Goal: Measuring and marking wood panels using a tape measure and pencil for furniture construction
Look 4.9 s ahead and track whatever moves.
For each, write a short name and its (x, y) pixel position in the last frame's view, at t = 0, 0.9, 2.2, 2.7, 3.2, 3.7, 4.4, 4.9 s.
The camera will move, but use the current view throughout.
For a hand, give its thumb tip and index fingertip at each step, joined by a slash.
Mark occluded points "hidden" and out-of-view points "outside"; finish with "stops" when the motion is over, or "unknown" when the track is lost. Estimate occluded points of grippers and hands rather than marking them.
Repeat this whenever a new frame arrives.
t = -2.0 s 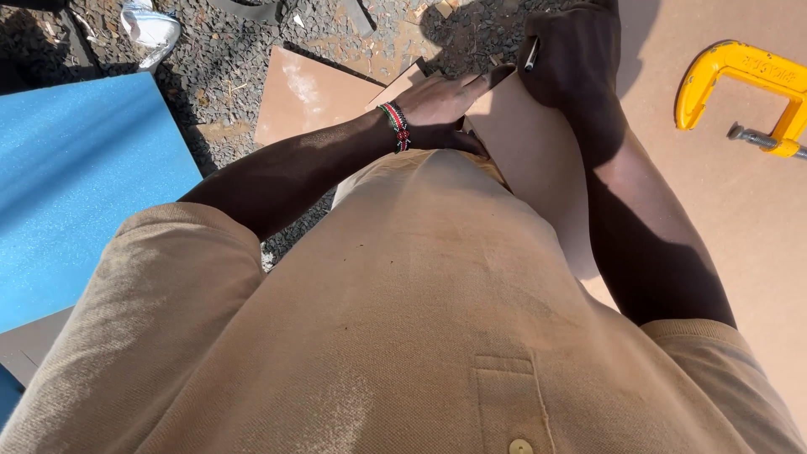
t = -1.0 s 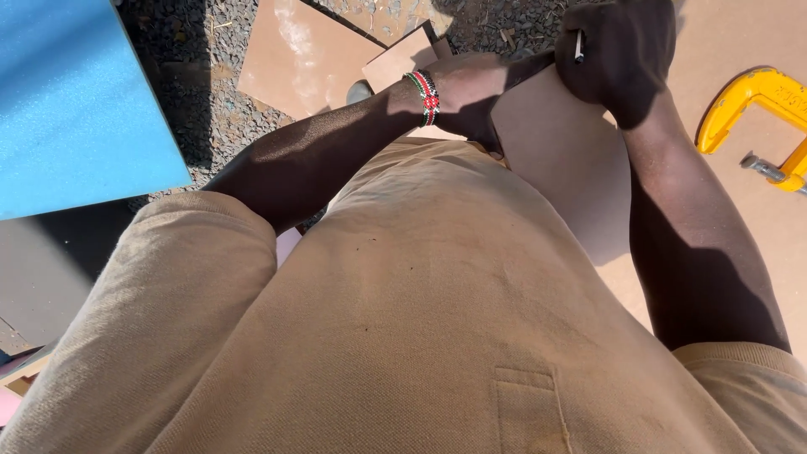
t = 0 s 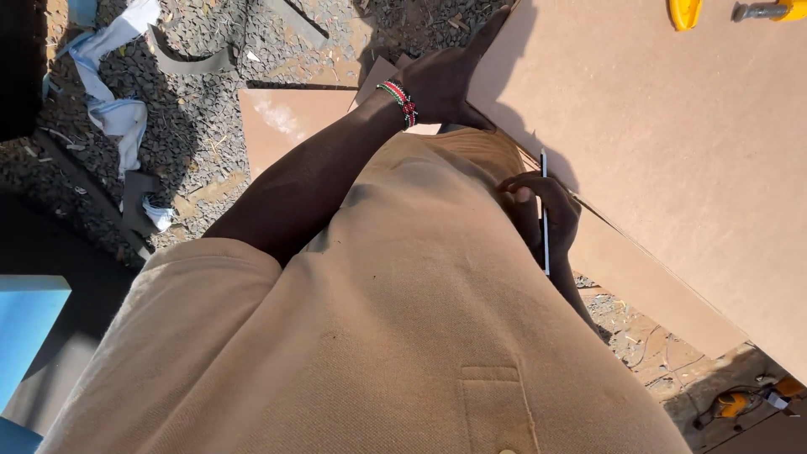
yellow C-clamp: (687, 13) (687, 13) outside (494, 8) outside outside stops
pencil: (545, 212) (542, 128) outside (544, 13) outside outside (753, 28) (748, 55)
left hand: (494, 132)/(504, 8) (461, 110)/(487, 28) (524, 65)/outside (536, 61)/(486, 6) (539, 54)/(520, 10) (535, 53)/(521, 10) stops
right hand: (521, 186)/(507, 195) (549, 86)/(544, 106) outside (547, 29)/(539, 13) outside (711, 125)/(713, 109) (668, 71)/(722, 21) (669, 94)/(727, 47)

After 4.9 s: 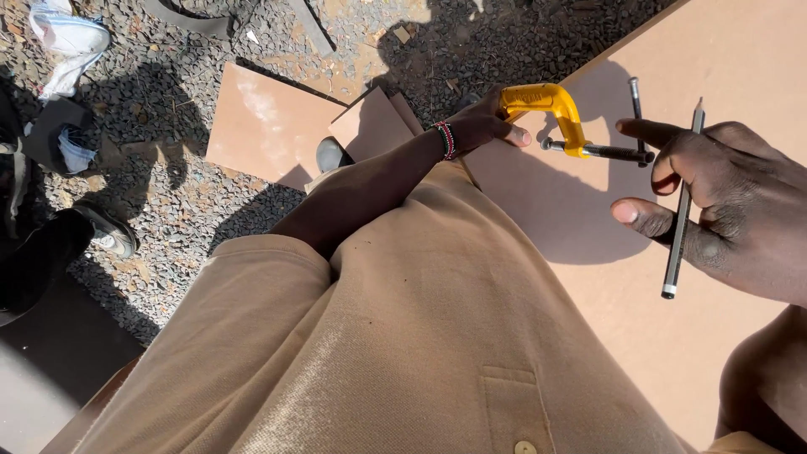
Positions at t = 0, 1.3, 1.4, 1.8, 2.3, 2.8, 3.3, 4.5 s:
pencil: (683, 202) (685, 192) (677, 242) (654, 235) (644, 214) (667, 173) (644, 233) (652, 188)
right hand: (628, 210)/(670, 190) (631, 196)/(669, 179) (609, 235)/(665, 244) (592, 245)/(650, 240) (594, 233)/(575, 148) (609, 177)/(684, 171) (587, 239)/(620, 226) (604, 202)/(660, 189)

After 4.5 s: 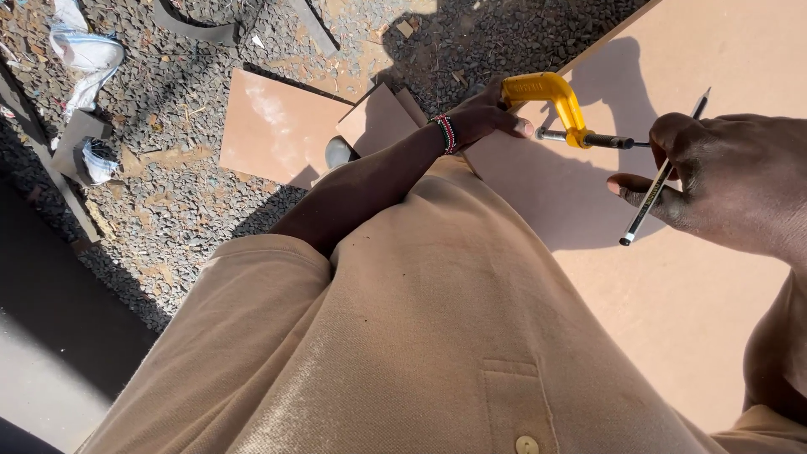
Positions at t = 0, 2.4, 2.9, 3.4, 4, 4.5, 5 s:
yellow C-clamp: (547, 88) (608, 129) (608, 129) (608, 129) (608, 129) (608, 129) hidden
pencil: (664, 170) hidden hidden (546, 155) (467, 333) (377, 291) (350, 203)
left hand: (528, 131)/(522, 93) (265, 204)/(264, 201) (263, 221)/(262, 218) (264, 164)/(263, 161) (350, 127)/(344, 120) (379, 91)/(371, 79) (321, 103)/(309, 91)

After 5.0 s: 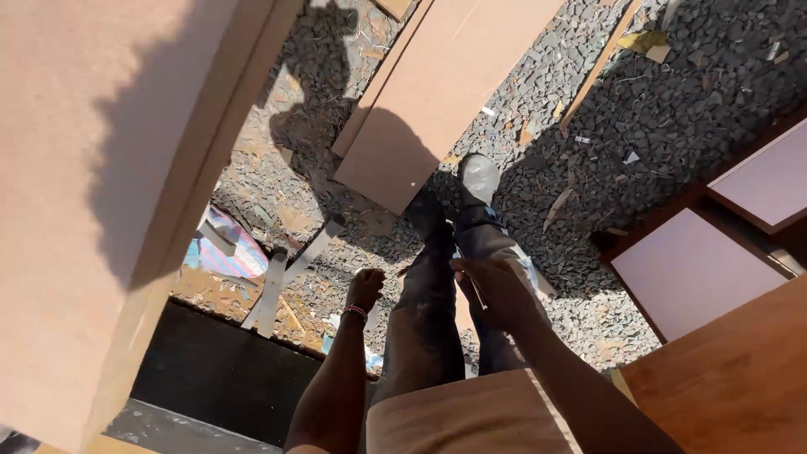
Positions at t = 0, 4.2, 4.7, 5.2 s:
pencil: (475, 290) outside hidden hidden

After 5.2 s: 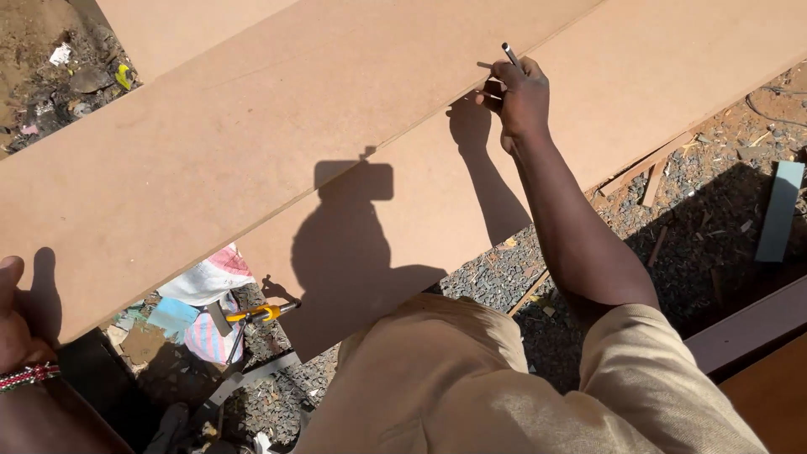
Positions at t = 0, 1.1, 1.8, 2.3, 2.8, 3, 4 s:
pencil: (513, 59) (641, 150) (754, 153) outside outside outside outside
long narrow MDF board: (290, 120) (346, 64) (289, 142) stops
right hand: (500, 67)/(506, 74) (609, 144)/(624, 125) (750, 148)/(737, 150) outside outside outside outside

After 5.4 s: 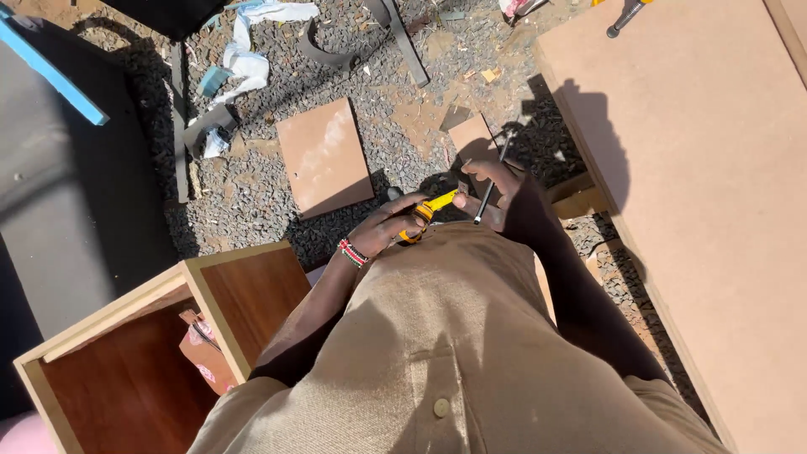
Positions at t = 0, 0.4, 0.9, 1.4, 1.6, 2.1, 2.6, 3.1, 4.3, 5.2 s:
pencil: (493, 179) (645, 89) (641, 107) (678, 103) (715, 58) (528, 94) (518, 34) (549, 10) (532, 30) (527, 36)
yellow tape measure: (416, 219) (389, 80) outside outside outside outside outside outside outside outside
left hand: (418, 221)/(430, 208) (403, 77)/(415, 75) outside outside outside outside outside outside/(603, 9) outside/(599, 7) outside
right hand: (454, 200)/(466, 170) (624, 65)/(653, 62) (620, 84)/(639, 92) (687, 74)/(679, 100) (695, 97)/(780, 15) (552, 102)/(526, 111) (536, 54)/(525, 77) (579, 1)/(572, 14) (546, 35)/(546, 44) (541, 42)/(541, 51)

